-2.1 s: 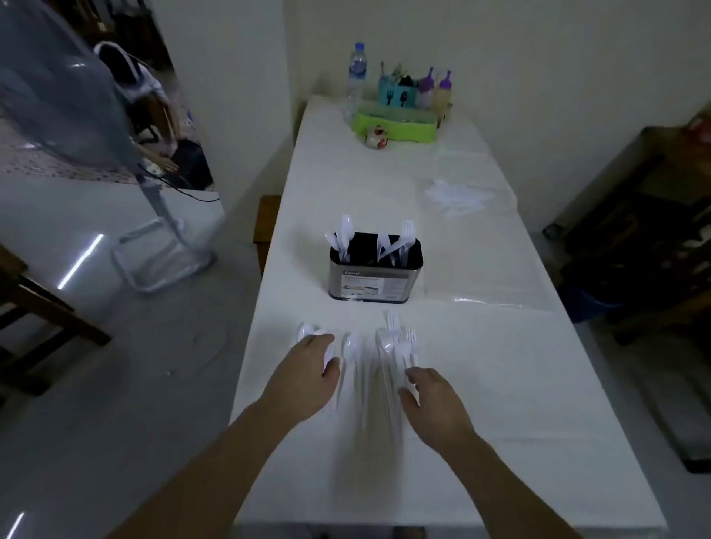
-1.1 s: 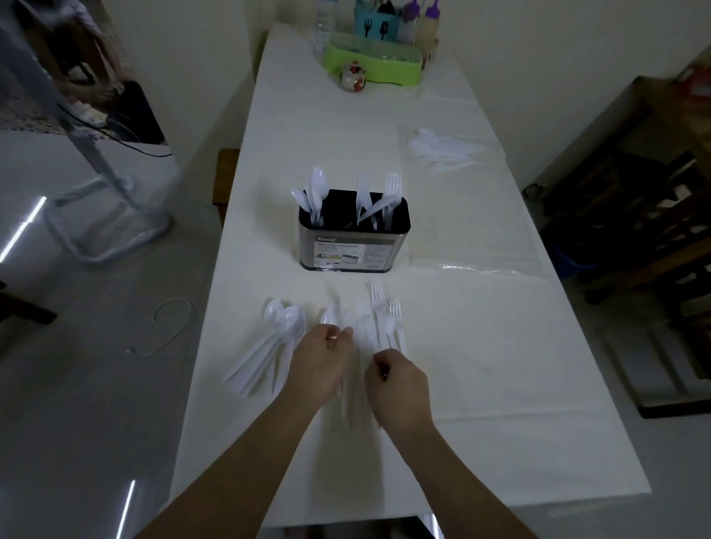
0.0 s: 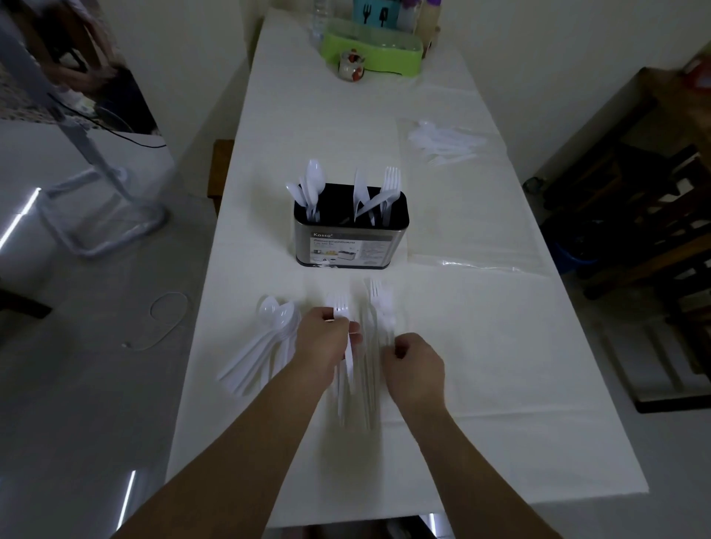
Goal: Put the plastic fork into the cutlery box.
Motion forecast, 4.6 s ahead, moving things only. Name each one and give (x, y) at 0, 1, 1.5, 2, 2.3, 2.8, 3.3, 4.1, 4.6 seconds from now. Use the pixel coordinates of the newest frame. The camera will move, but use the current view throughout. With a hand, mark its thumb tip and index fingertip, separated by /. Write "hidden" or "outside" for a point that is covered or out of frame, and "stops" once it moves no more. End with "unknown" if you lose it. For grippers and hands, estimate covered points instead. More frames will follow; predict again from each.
bunch of white plastic forks: (347, 345) (343, 343) (338, 344) (335, 344) (297, 347) (274, 357) (320, 360) (344, 367) (352, 373)
left hand: (342, 326)/(351, 317) (336, 324)/(343, 317) (330, 324)/(338, 316) (329, 327)/(339, 316) (304, 331)/(311, 324) (279, 339)/(287, 340) (328, 344)/(331, 332) (337, 350)/(353, 333) (357, 357)/(374, 352)
right hand: (389, 348)/(388, 353) (408, 365)/(408, 364) (389, 349)/(391, 360) (363, 351)/(359, 355) (316, 369)/(305, 369) (281, 376)/(282, 394) (340, 340)/(337, 328) (363, 330)/(364, 321) (375, 333)/(380, 337)

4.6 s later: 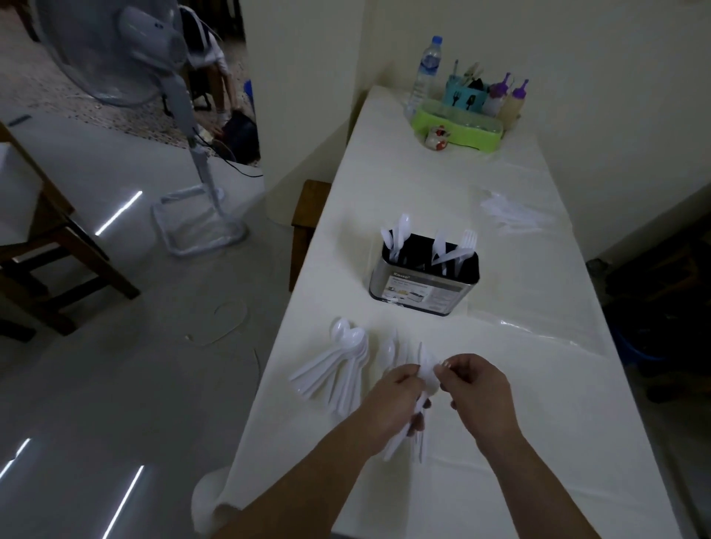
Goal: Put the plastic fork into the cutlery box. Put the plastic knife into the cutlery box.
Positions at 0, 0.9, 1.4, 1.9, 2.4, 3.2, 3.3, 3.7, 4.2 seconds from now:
bunch of white plastic forks: (413, 400) (434, 338) (501, 236) (467, 256) (463, 258) (471, 259) stops
bunch of white plastic knives: (419, 417) (419, 417) (419, 417) (419, 417) (419, 417) (419, 417) (419, 417) (419, 417) (430, 393)
left hand: (421, 386)/(436, 385) (432, 350)/(439, 356) (433, 296)/(430, 269) (436, 301)/(424, 280) (435, 297)/(431, 266) (337, 369)/(337, 345) (342, 385)/(341, 360) (383, 406)/(381, 381) (394, 401)/(397, 386)
right hand: (438, 369)/(443, 373) (449, 321)/(439, 310) (552, 211)/(540, 202) (489, 249)/(481, 249) (472, 259)/(481, 252) (419, 380)/(431, 365) (420, 402)/(433, 391) (415, 421)/(427, 426) (425, 433)/(428, 437)

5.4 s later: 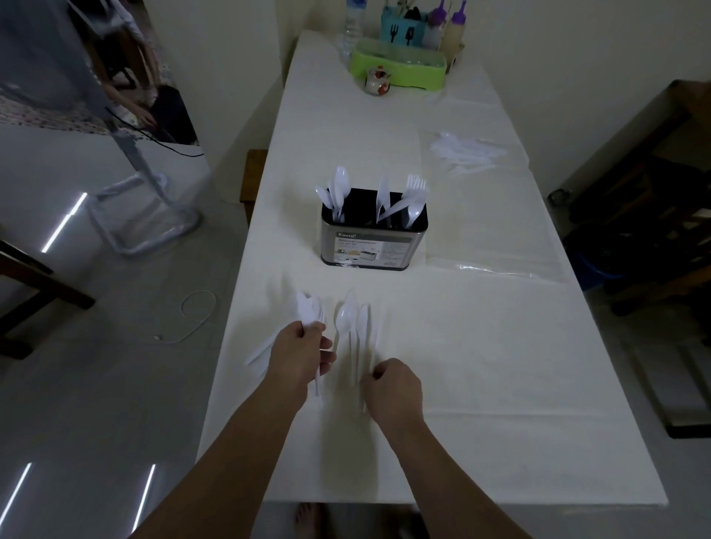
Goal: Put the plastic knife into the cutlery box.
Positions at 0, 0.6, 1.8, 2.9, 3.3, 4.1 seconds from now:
bunch of white plastic knives: (313, 340) (317, 345) (296, 335) (308, 342) (315, 339) (276, 346)
left hand: (316, 327)/(324, 331) (319, 331)/(326, 333) (297, 325)/(305, 326) (311, 334)/(319, 334) (315, 339)/(327, 335) (275, 347)/(288, 348)
right hand: (373, 381)/(374, 389) (361, 376)/(363, 379) (360, 374)/(366, 374) (353, 370)/(355, 377) (326, 362)/(319, 366) (316, 350)/(315, 331)

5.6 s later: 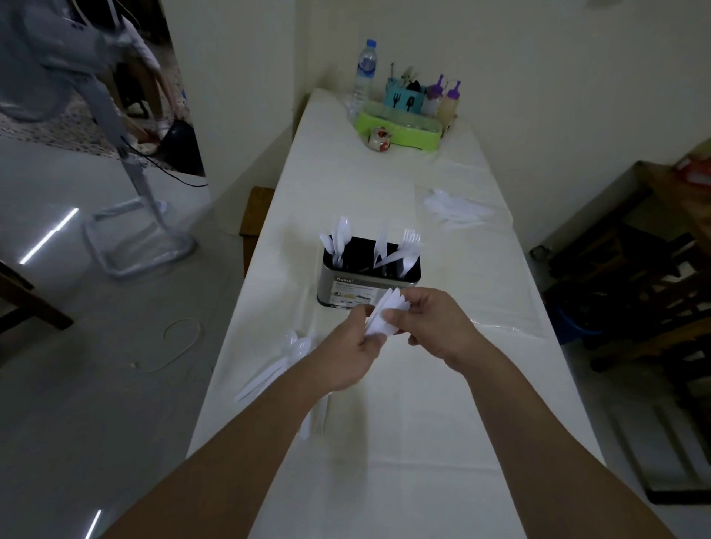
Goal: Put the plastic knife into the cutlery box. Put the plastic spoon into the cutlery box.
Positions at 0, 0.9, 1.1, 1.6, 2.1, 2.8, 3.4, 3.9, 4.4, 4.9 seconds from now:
bunch of white plastic knives: (378, 322) (406, 258) (409, 254) (418, 232) (408, 246) (393, 258) (392, 266) stops
left hand: (382, 330)/(380, 323) (400, 278)/(406, 238) (399, 273)/(408, 246) (359, 288)/(358, 276) (356, 294)/(359, 277) (337, 299)/(354, 273) (278, 326)/(283, 301) (267, 392)/(263, 386) (288, 384)/(286, 393) (275, 390)/(277, 390)
right hand: (388, 311)/(384, 310) (403, 250)/(401, 249) (412, 242)/(407, 245) (437, 210)/(434, 204) (421, 226)/(423, 216) (390, 252)/(405, 230) (350, 330)/(362, 310) (319, 409)/(328, 414) (321, 406)/(328, 409) (290, 394)/(318, 402)

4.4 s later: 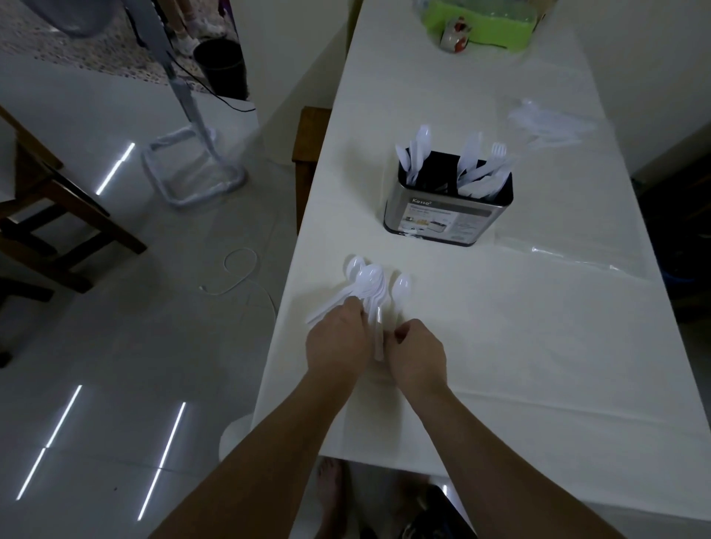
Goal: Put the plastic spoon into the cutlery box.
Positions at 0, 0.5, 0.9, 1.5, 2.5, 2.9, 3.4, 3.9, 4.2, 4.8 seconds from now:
bunch of white plastic spoons: (361, 303) (366, 301) (358, 294) (376, 297) (332, 313) (325, 304) (301, 303) (309, 307) (310, 301) (259, 315)
left hand: (359, 309)/(356, 318) (345, 314)/(347, 315) (342, 309)/(345, 315) (371, 287)/(371, 312) (327, 297)/(341, 296) (321, 302)/(333, 302) (302, 285)/(309, 286) (303, 287)/(312, 286) (304, 290)/(318, 289) (255, 298)/(267, 304)
right hand: (391, 333)/(397, 337) (361, 318)/(388, 329) (370, 320)/(378, 329) (372, 318)/(379, 338) (378, 320)/(384, 339) (329, 310)/(336, 336) (341, 304)/(348, 322) (353, 309)/(354, 328) (317, 317)/(317, 337) (301, 303)/(306, 310)

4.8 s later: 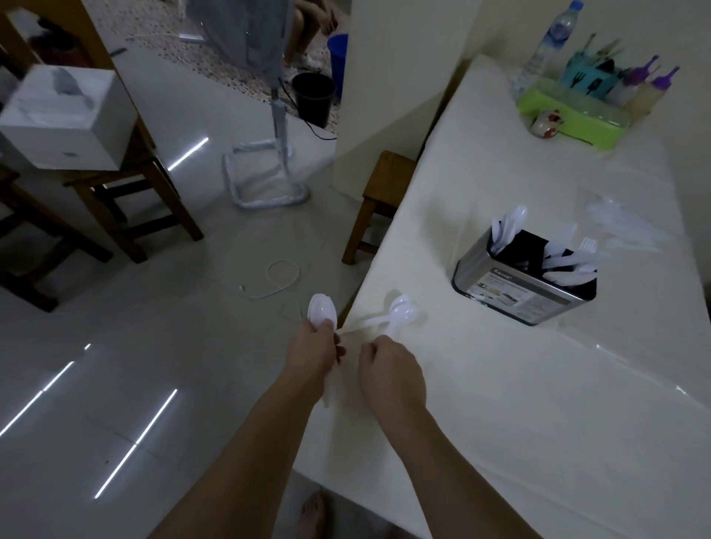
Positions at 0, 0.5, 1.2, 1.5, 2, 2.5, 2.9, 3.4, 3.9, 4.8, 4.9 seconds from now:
bunch of white plastic spoons: (324, 340) (328, 343) (350, 348) (345, 348) (341, 348) (365, 343) (417, 342) (451, 345) (468, 360) (472, 341) (475, 338)
left hand: (326, 322)/(332, 331) (331, 328)/(334, 331) (353, 331)/(354, 334) (350, 332)/(357, 340) (345, 330)/(352, 335) (369, 329)/(374, 334) (420, 316)/(432, 335) (463, 325)/(467, 336) (494, 337)/(491, 347) (492, 319)/(492, 319) (491, 315)/(495, 313)
right hand: (369, 340)/(370, 348) (370, 340)/(378, 340) (393, 350)/(409, 344) (377, 340)/(394, 343) (380, 344)/(388, 332) (390, 346)/(400, 342) (423, 364)/(424, 346) (465, 363)/(455, 336) (510, 326)/(503, 311) (501, 313)/(506, 316) (499, 316)/(494, 326)

